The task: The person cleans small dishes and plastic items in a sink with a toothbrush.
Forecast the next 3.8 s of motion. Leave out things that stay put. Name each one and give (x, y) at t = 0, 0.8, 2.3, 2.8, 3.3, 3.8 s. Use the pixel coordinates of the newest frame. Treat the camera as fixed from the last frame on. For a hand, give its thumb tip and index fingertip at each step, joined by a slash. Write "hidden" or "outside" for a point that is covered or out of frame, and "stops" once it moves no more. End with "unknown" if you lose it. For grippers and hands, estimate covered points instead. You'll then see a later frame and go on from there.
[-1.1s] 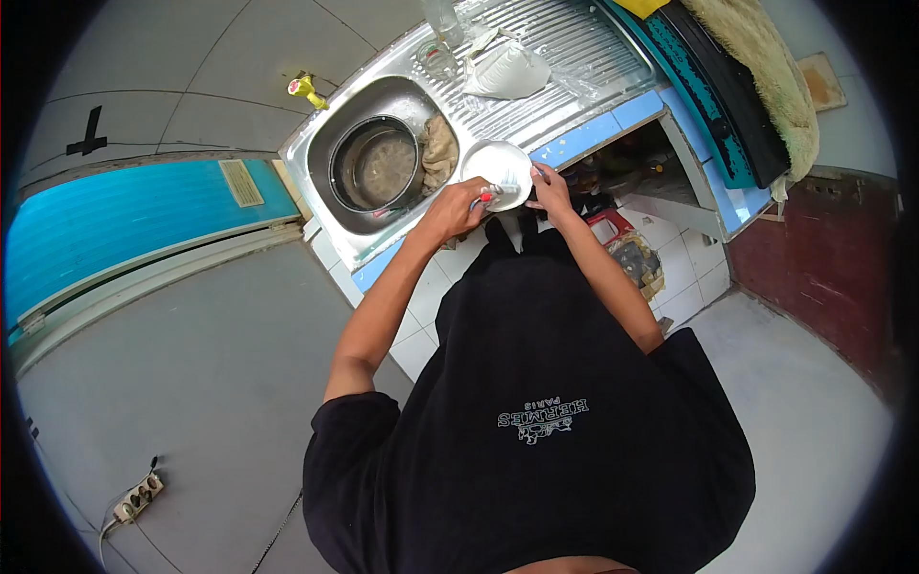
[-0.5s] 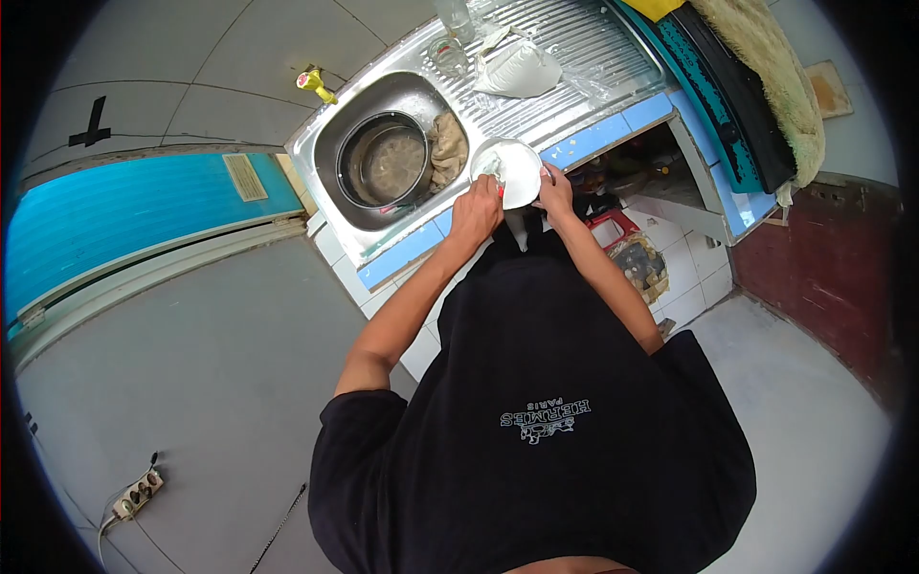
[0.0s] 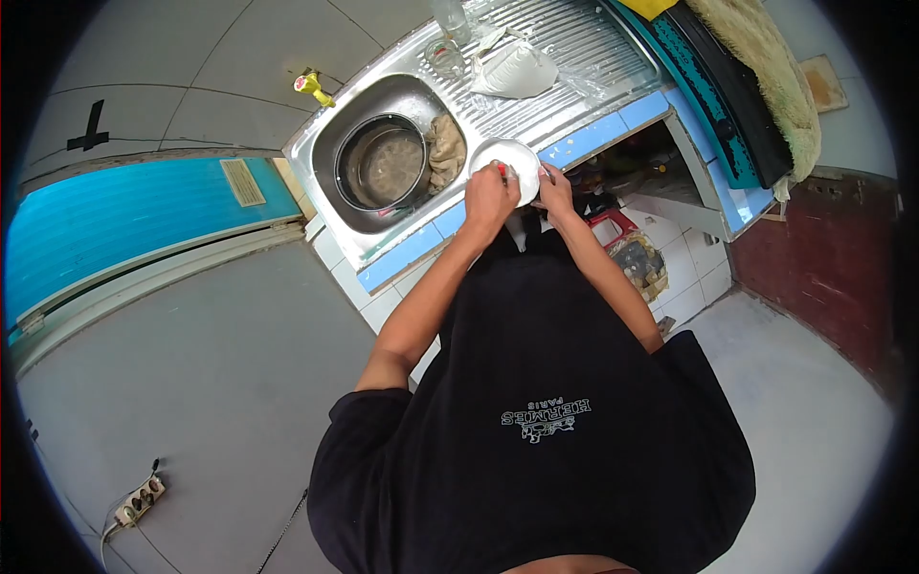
small white bowl: (507, 171) (506, 171) (507, 174) (507, 176) (539, 207) (610, 289)
brush with red-tipped handle: (500, 168) (490, 174) (497, 176) (480, 168) (532, 199) (630, 306)
left hand: (511, 174)/(500, 178) (491, 166)/(494, 172) (487, 186)/(493, 175) (486, 164)/(479, 161) (523, 203)/(531, 196) (619, 307)/(630, 307)
right hand: (540, 169)/(537, 164) (540, 167)/(538, 163) (539, 170)/(540, 163) (528, 191)/(541, 176) (556, 233)/(573, 216) (609, 328)/(625, 315)

